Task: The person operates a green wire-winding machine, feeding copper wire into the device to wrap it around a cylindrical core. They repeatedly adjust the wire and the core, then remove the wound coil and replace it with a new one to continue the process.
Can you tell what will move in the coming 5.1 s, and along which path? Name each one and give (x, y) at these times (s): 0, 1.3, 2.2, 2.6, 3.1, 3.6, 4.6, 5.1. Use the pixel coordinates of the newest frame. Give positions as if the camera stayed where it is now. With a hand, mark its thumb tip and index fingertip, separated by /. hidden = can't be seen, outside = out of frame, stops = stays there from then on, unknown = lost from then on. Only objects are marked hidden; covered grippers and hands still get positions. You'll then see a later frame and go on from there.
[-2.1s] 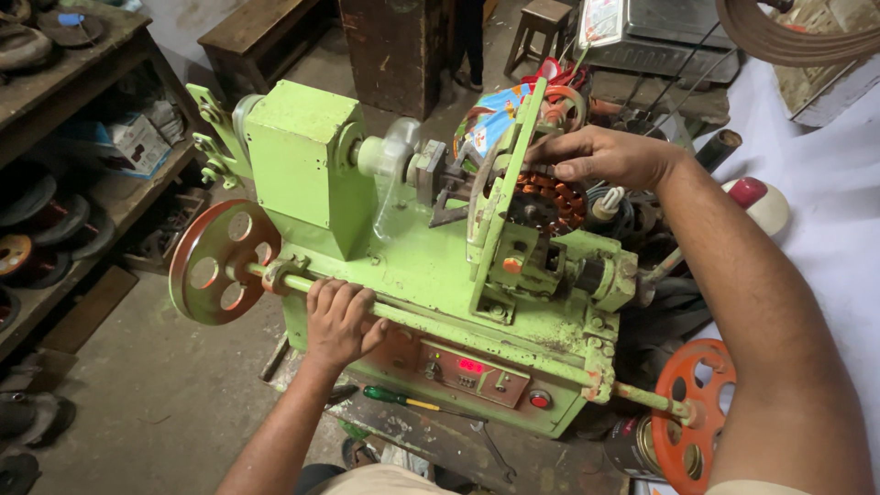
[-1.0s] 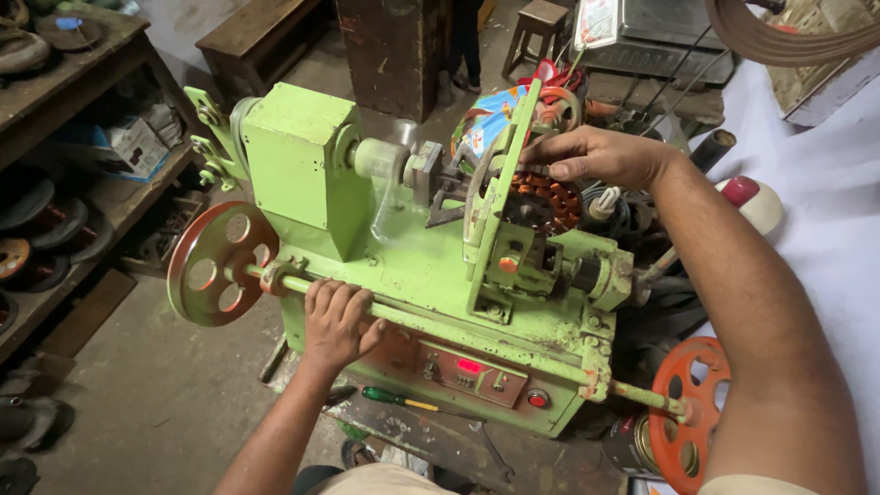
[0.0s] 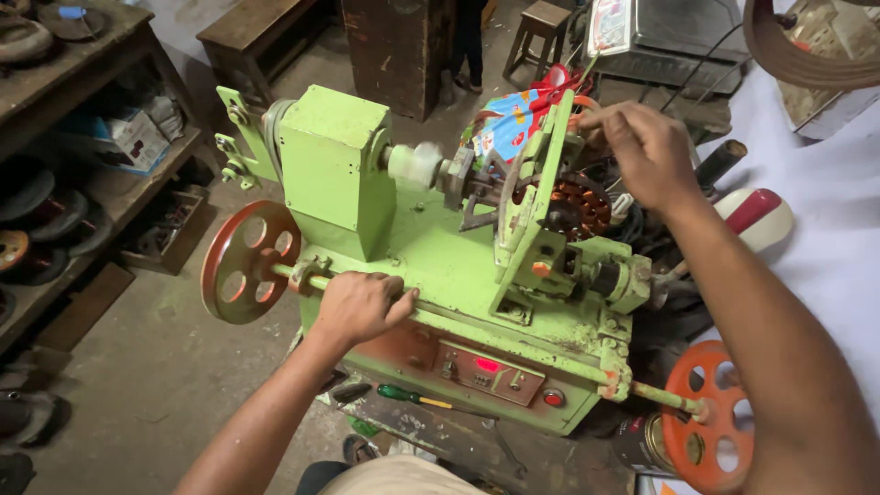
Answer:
metal lever with red handle: (748, 213) (748, 213) (748, 213) (711, 226) (690, 295) (661, 388) stops
left hand: (414, 292)/(388, 299) (509, 134)/(498, 122) (581, 156)/(590, 150) (574, 168)/(588, 164) (558, 175)/(586, 173) (570, 187)/(587, 178) (559, 184)/(581, 180) (562, 186)/(574, 171)
right hand: (607, 116)/(588, 122) (592, 168)/(599, 173) (597, 175)/(602, 183) (674, 191)/(681, 182) (622, 292)/(663, 265) (621, 222)/(624, 204) (584, 203)/(588, 195) (605, 210)/(618, 177)

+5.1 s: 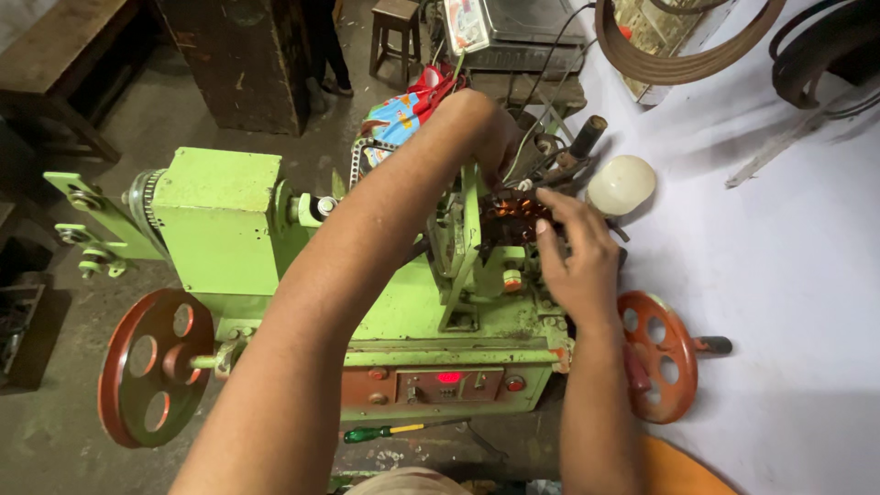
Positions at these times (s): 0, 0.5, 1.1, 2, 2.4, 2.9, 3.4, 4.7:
metal lever with red handle: (634, 368) (636, 357) (674, 348) (653, 213) (621, 202) (649, 178) stops
left hand: (487, 194)/(492, 176) (539, 172)/(546, 160) (540, 201)/(540, 187) (533, 186)/(543, 165) (550, 189)/(537, 147) (384, 391)/(398, 337) (388, 394)/(391, 333) (390, 366)/(392, 341)
right hand: (543, 220)/(548, 187) (606, 309)/(615, 281) (642, 349)/(624, 334) (605, 157)/(608, 180) (567, 161)/(594, 163) (525, 165)/(505, 98) (517, 174)/(501, 98) (518, 174)/(505, 101)

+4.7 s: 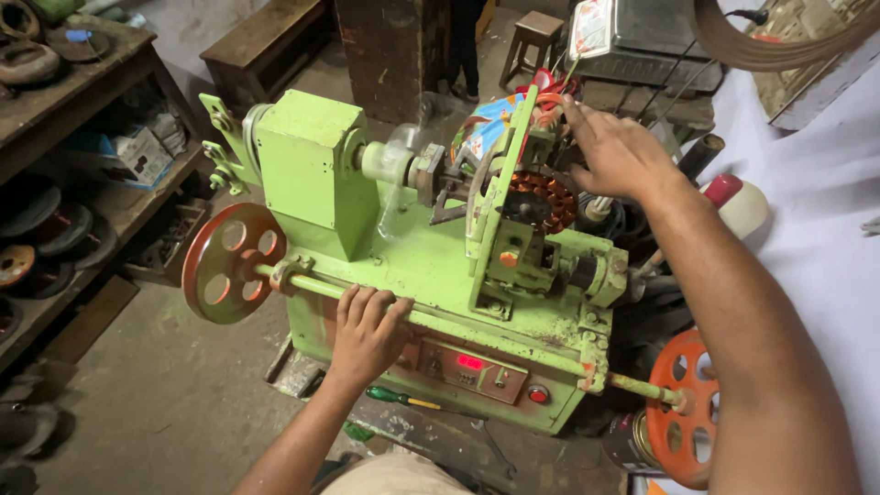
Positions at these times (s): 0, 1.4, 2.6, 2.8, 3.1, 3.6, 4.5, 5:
left hand: (403, 324)/(407, 299) (401, 325)/(406, 297) (407, 301)/(392, 305) stops

